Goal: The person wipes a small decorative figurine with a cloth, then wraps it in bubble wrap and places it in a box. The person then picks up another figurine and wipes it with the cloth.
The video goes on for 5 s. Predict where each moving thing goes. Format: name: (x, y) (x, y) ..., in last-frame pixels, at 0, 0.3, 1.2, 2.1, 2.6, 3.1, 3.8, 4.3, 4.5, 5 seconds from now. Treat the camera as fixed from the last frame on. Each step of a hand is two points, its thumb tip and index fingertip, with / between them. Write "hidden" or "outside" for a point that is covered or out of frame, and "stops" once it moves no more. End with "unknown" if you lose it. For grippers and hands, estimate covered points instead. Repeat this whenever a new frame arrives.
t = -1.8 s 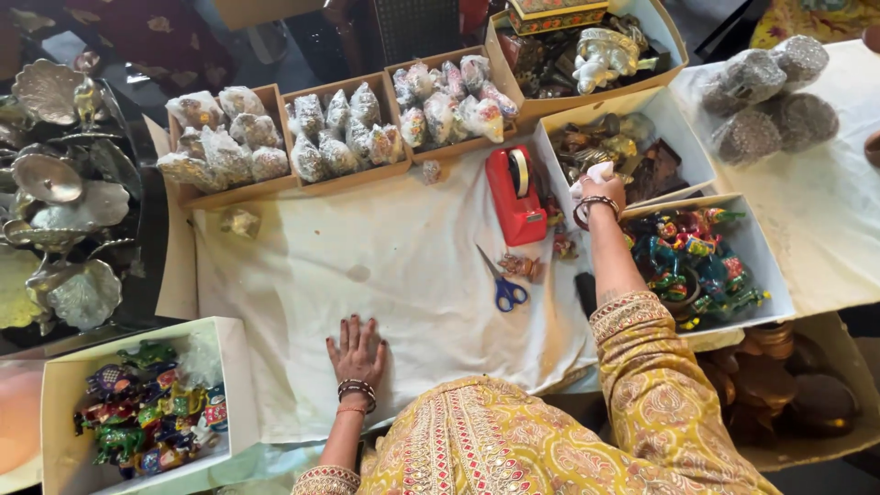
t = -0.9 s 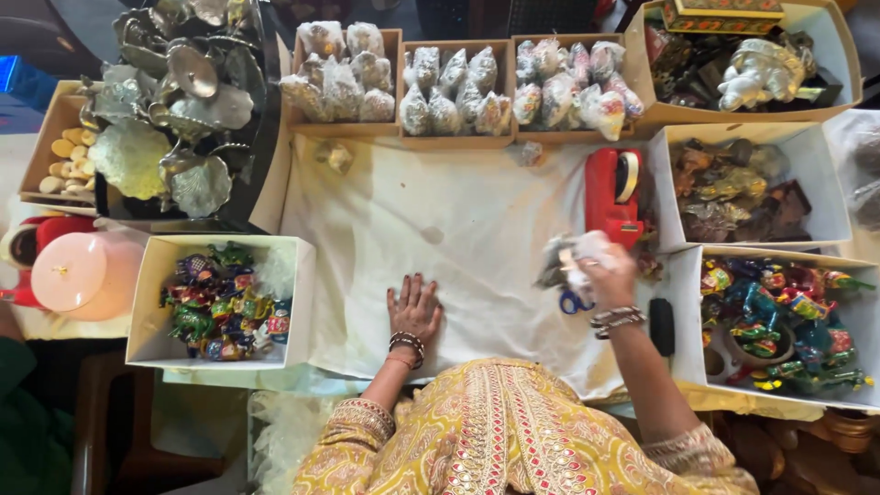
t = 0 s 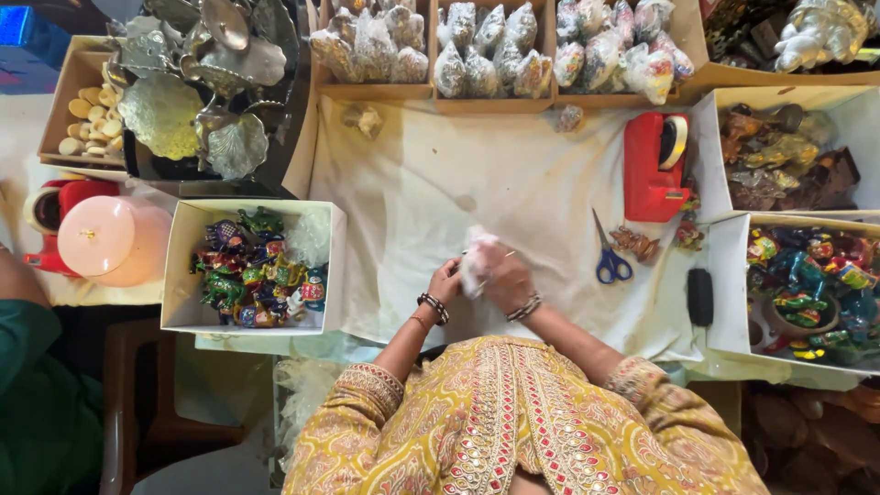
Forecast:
pale pink wiping cloth: (476, 257) (482, 245) (485, 254) (484, 238) (526, 270) (556, 230) (514, 264) (540, 245) (513, 239) (525, 242)
striped metallic animal figurine: (463, 267) (474, 279) (500, 248) (478, 273) (495, 271) (518, 251) (495, 285) (505, 247) stops
left hand: (467, 269)/(469, 260) (469, 267)/(476, 262) (474, 262)/(482, 257) (475, 263)/(483, 258) (479, 263)/(486, 263) (516, 260)/(513, 248) (499, 290)/(501, 270) (510, 256)/(503, 242) (506, 261)/(498, 240) (513, 263)/(505, 244)
right hand: (483, 257)/(490, 241) (487, 253)/(478, 244) (488, 272)/(480, 250) (477, 252)/(479, 227) (528, 287)/(517, 257) (556, 239)/(555, 230) (514, 285)/(504, 259) (536, 264)/(530, 237) (518, 252)/(507, 231) (531, 254)/(520, 236)

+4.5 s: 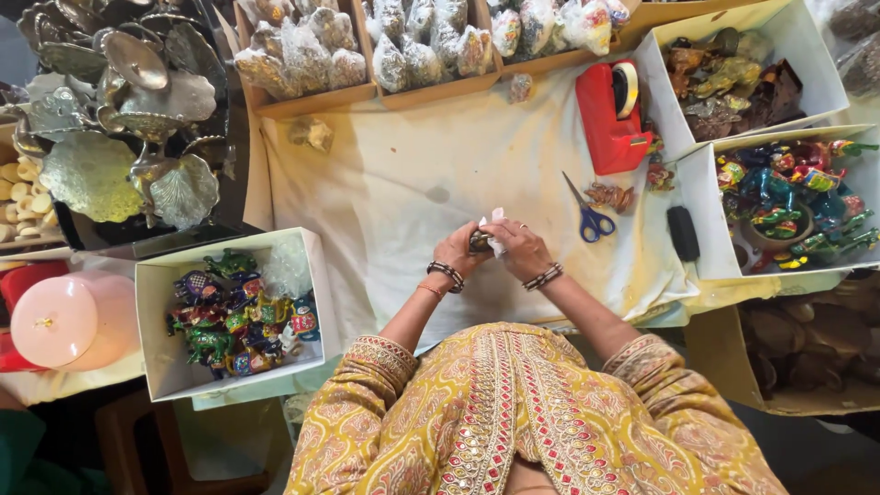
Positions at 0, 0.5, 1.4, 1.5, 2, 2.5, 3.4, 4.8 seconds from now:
pale pink wiping cloth: (494, 230) (506, 230) (494, 246) (491, 245) (528, 212) (503, 225) (504, 241) (505, 215)
striped metallic animal figurine: (480, 242) (485, 245) (474, 258) (473, 260) (494, 236) (497, 244) (450, 228) (485, 245)
left hand: (492, 253)/(480, 233) (499, 253)/(487, 236) (489, 261)/(481, 242) (487, 261)/(479, 240) (486, 243)/(478, 241) (495, 249)/(491, 235) (438, 226)/(430, 224) (467, 233)/(468, 236)
right hand: (502, 241)/(486, 223) (515, 241)/(499, 225) (490, 255)/(477, 241) (490, 251)/(479, 240) (542, 194)/(535, 197) (511, 219)/(508, 215) (513, 259)/(499, 243) (508, 211)/(505, 210)

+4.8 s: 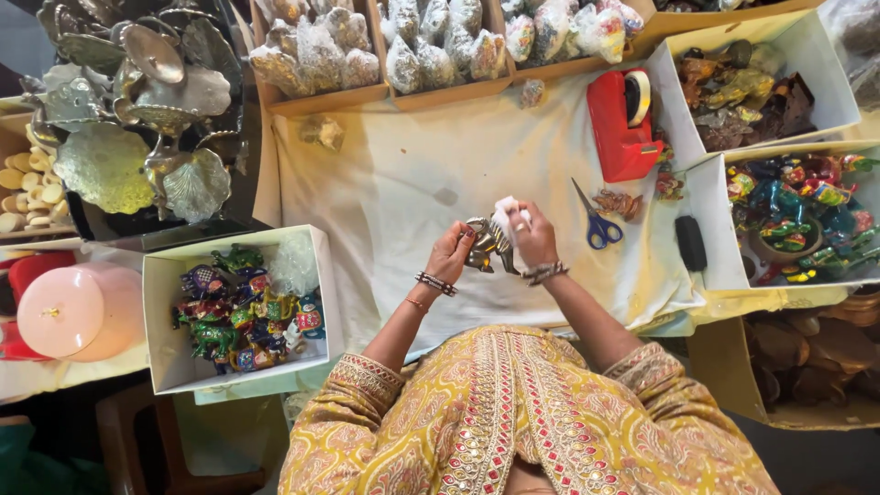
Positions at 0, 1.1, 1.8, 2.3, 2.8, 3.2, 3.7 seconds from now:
pale pink wiping cloth: (509, 216) (524, 270) (512, 216) (493, 215) (497, 260) (485, 237) (504, 213)
striped metallic animal figurine: (488, 245) (498, 251) (491, 245) (461, 219) (471, 240) (462, 239) (458, 233)
left hand: (470, 232)/(471, 236) (487, 241)/(489, 236) (476, 229)/(480, 231) (442, 210)/(447, 212) (447, 215)/(457, 213) (475, 233)/(464, 199) (481, 239)/(447, 211)
right hand: (512, 212)/(509, 210) (513, 234)/(496, 249) (516, 202)/(503, 205) (485, 228)/(485, 229) (490, 265)/(486, 275) (477, 267)/(483, 263) (519, 208)/(515, 210)

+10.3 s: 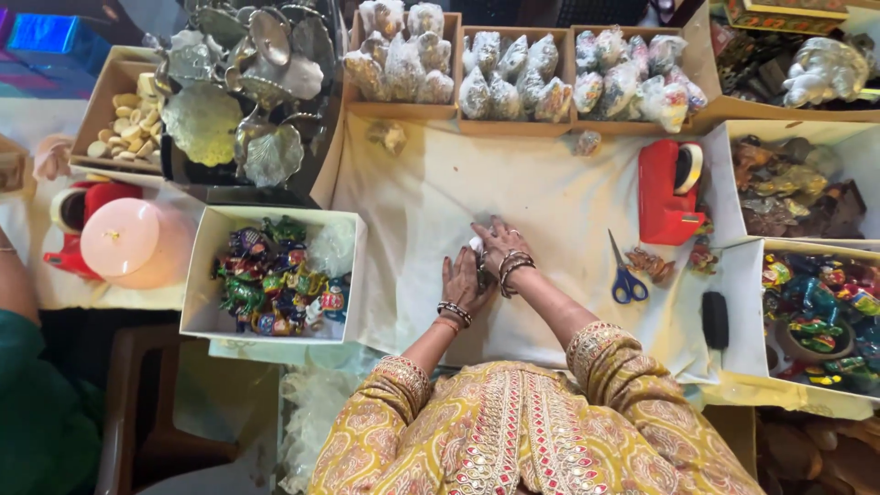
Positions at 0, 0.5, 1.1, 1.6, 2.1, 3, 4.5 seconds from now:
pale pink wiping cloth: (477, 247) (512, 272) (555, 267) (540, 251) (521, 245) (563, 279) (549, 276)
striped metallic animal figurine: (481, 268) (490, 269) (522, 271) (526, 274) (523, 268) (497, 245) (496, 250)
small copper-orange figurine: (649, 265) (649, 265) (649, 265) (649, 265) (649, 265) (642, 247) (741, 172)
left hand: (498, 285)/(472, 249) (497, 289)/(482, 250) (516, 301)/(530, 251) (524, 283)/(528, 238) (519, 287)/(527, 245) (486, 247)/(482, 218) (484, 269)/(477, 249)
right hand: (487, 250)/(475, 226) (515, 287)/(500, 276) (541, 291)/(548, 279) (549, 266)/(552, 245) (535, 245)/(533, 245) (643, 260)/(647, 236) (570, 293)/(564, 279)

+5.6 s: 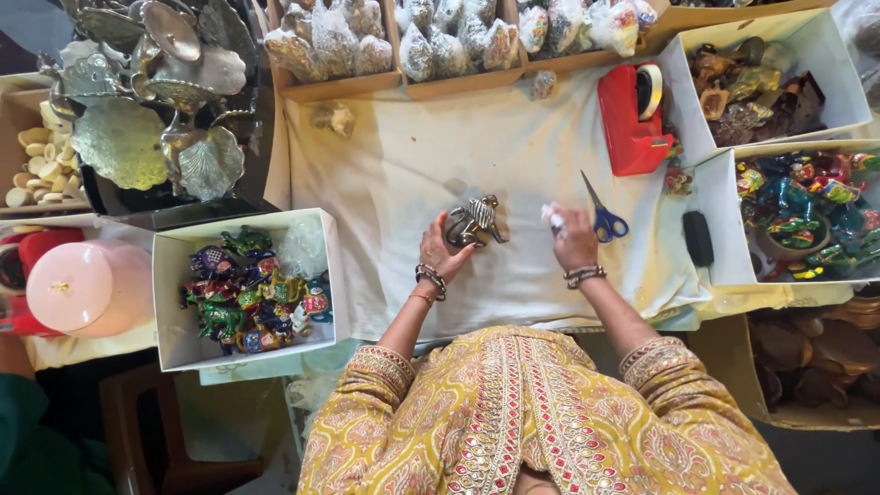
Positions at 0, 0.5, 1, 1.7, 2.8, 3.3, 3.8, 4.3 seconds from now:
pale pink wiping cloth: (553, 217) (458, 204) (486, 210) (550, 221) (525, 239) stops
striped metallic animal figurine: (473, 221) (463, 232) (469, 226) (504, 214) (467, 237) (488, 225) (508, 193) (495, 188)
left hand: (473, 246)/(448, 213) (476, 250)/(455, 214) (480, 251)/(460, 213) (492, 227)/(498, 194) (465, 253)/(458, 225) (486, 230)/(492, 211) (499, 207)/(513, 204) (456, 259)/(451, 227)
right hand: (554, 225)/(553, 207) (459, 211)/(457, 196) (493, 237)/(488, 210) (560, 232)/(556, 214) (534, 212)/(521, 220) (536, 215)/(525, 229) (537, 217)/(524, 228) (531, 214)/(518, 222)

